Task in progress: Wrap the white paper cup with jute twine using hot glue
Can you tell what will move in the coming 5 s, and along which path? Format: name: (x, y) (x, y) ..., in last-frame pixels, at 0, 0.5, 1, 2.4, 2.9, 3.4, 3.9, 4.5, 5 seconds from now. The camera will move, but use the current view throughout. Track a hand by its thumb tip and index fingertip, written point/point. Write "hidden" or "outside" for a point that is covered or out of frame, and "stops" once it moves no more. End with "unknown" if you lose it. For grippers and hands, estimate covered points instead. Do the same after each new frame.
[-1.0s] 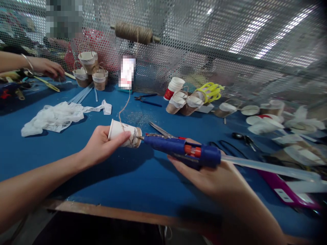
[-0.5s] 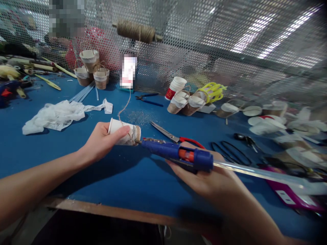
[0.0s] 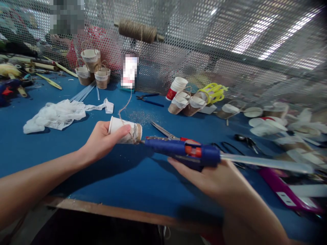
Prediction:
white paper cup: (126, 131) (128, 135) (130, 139) (135, 152) (136, 153) (135, 154) (136, 155) (136, 154) (135, 152)
blue hot glue gun: (186, 151) (184, 118) (175, 122) hidden (181, 125) stops
jute twine strand: (125, 107) (125, 107) (125, 107) (153, 101) (149, 101) (152, 100) (149, 102) (148, 104) (144, 104)
left hand: (130, 127)/(129, 136) (132, 138)/(125, 149) (133, 143)/(124, 154) (143, 154)/(143, 155) (141, 157)/(141, 158) (141, 153)/(142, 155) (140, 161)/(141, 163) (138, 162)/(128, 168) (140, 151)/(141, 151)
right hand: (171, 156)/(175, 156) (176, 119)/(180, 126) (172, 120)/(173, 124) (148, 125)/(148, 126) (146, 128)/(148, 131) (152, 125)/(151, 128) (146, 132)/(147, 135) (143, 137)/(143, 139) (141, 136)/(140, 138)

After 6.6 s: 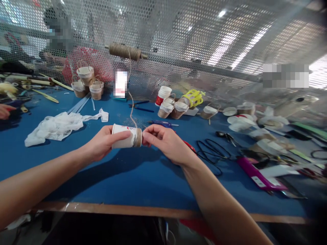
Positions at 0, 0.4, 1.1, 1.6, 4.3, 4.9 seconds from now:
white paper cup: (127, 137) (131, 141) (125, 141) (121, 133) stops
blue hot glue gun: (162, 125) (162, 125) (170, 112) (168, 123) (164, 140) (168, 139)
left hand: (133, 133)/(135, 132) (136, 142)/(139, 142) (128, 141)/(128, 150) (124, 134)/(125, 140) (126, 134)/(129, 137) (124, 137)/(127, 144)
right hand: (143, 134)/(143, 138) (155, 130)/(152, 132) (169, 125)/(172, 118) (157, 133)/(159, 137) (163, 147)/(157, 151) (172, 149)/(158, 148)

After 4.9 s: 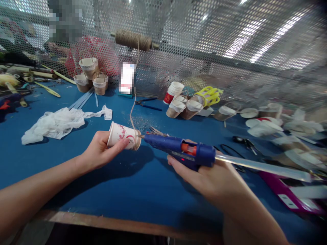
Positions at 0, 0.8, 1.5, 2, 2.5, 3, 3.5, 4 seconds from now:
left hand: (128, 141)/(131, 148) (129, 144)/(127, 154) (129, 142)/(124, 153) (129, 141)/(125, 152) (128, 139)/(123, 151) (129, 142)/(129, 150) stops
right hand: (187, 160)/(166, 155) (181, 159)/(163, 157) (186, 159)/(167, 156) (175, 159)/(167, 160) (178, 158)/(169, 166) (185, 158)/(170, 158) (176, 155)/(170, 164) (182, 159)/(168, 164)

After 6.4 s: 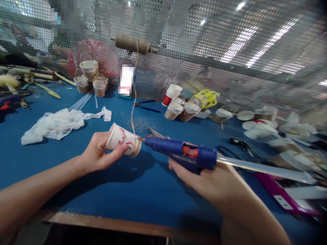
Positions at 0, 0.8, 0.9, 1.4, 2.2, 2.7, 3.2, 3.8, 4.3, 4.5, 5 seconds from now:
white paper cup: (124, 140) (122, 136) (122, 136) (125, 139) (128, 149) (128, 151) (128, 153) (128, 154) (129, 147) (130, 142) (124, 141)
blue hot glue gun: hidden (185, 122) (178, 122) (169, 126) stops
jute twine strand: (134, 103) (134, 103) (134, 103) (134, 103) (149, 98) (148, 103) (149, 105) (145, 102) (140, 99) (137, 96) (137, 96)
left hand: (128, 146)/(119, 157) (121, 131)/(126, 142) (120, 128)/(126, 140) (123, 134)/(128, 145) (129, 140)/(132, 152) (128, 140)/(132, 153) (130, 141)/(134, 152) (126, 149)/(120, 169) (126, 150)/(131, 160) (130, 153)/(138, 152) (131, 139)/(133, 140)

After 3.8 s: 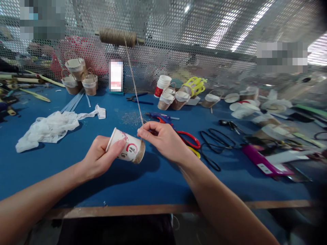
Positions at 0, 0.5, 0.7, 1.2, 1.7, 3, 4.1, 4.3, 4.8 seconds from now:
white paper cup: (126, 146) (126, 140) (127, 135) (121, 135) (124, 137) (124, 135) (121, 134) (123, 138) (124, 140)
jute twine strand: (136, 95) (131, 93) (128, 90) (128, 90) (128, 87) hidden (131, 86) stops
left hand: (124, 142)/(120, 161) (123, 143)/(129, 152) (128, 145)/(136, 143) (128, 133)/(130, 134) (131, 138)/(133, 142) (133, 135)/(135, 137) (127, 139)/(131, 133) (130, 144)/(133, 144) (130, 142)/(123, 154)
right hand: (137, 131)/(139, 137) (141, 124)/(142, 137) (141, 127)/(143, 134) (139, 127)/(140, 136) (125, 77)/(124, 83) unknown

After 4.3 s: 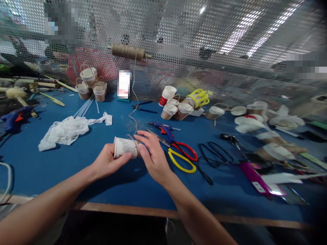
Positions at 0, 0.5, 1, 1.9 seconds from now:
left hand: (132, 153)/(134, 154) (132, 152)/(126, 162) (130, 150)/(129, 157) (125, 142)/(130, 142)
right hand: (141, 145)/(134, 137) (137, 151)/(123, 145) (140, 143)/(124, 144) (134, 149)/(135, 149)

